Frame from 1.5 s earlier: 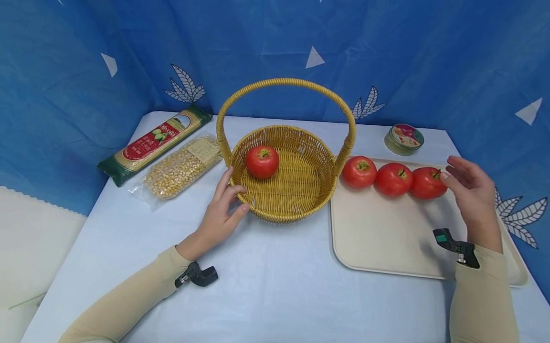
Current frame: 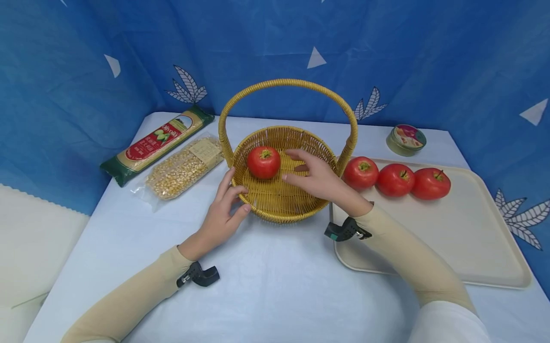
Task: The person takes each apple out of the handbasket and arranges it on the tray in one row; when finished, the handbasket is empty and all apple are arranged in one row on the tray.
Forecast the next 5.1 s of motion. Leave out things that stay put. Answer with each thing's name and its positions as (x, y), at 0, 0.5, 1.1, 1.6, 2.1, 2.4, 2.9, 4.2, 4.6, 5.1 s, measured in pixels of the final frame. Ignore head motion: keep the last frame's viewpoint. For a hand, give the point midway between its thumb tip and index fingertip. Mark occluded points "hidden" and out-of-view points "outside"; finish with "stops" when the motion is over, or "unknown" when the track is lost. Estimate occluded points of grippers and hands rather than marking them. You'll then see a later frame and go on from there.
red apple: (264, 163) (264, 163) (262, 165) (262, 176) (258, 183) (259, 187) (261, 189) (267, 193) (286, 187) (340, 184)
right hand: (284, 164) (268, 160) (264, 168) (265, 176) (256, 181) (254, 186) (255, 192) (262, 197) (284, 190) (343, 187)

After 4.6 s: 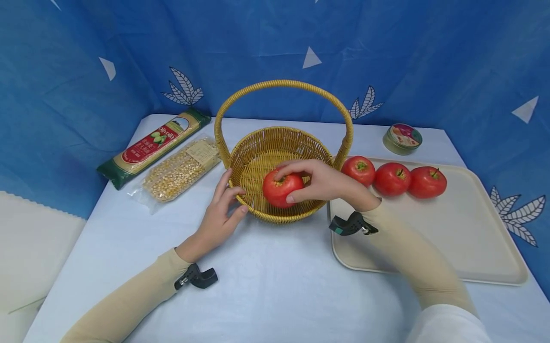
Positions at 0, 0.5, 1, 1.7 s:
red apple: (283, 188) (337, 184) (425, 175) (474, 180)
right hand: (282, 190) (340, 186) (433, 170) (484, 170)

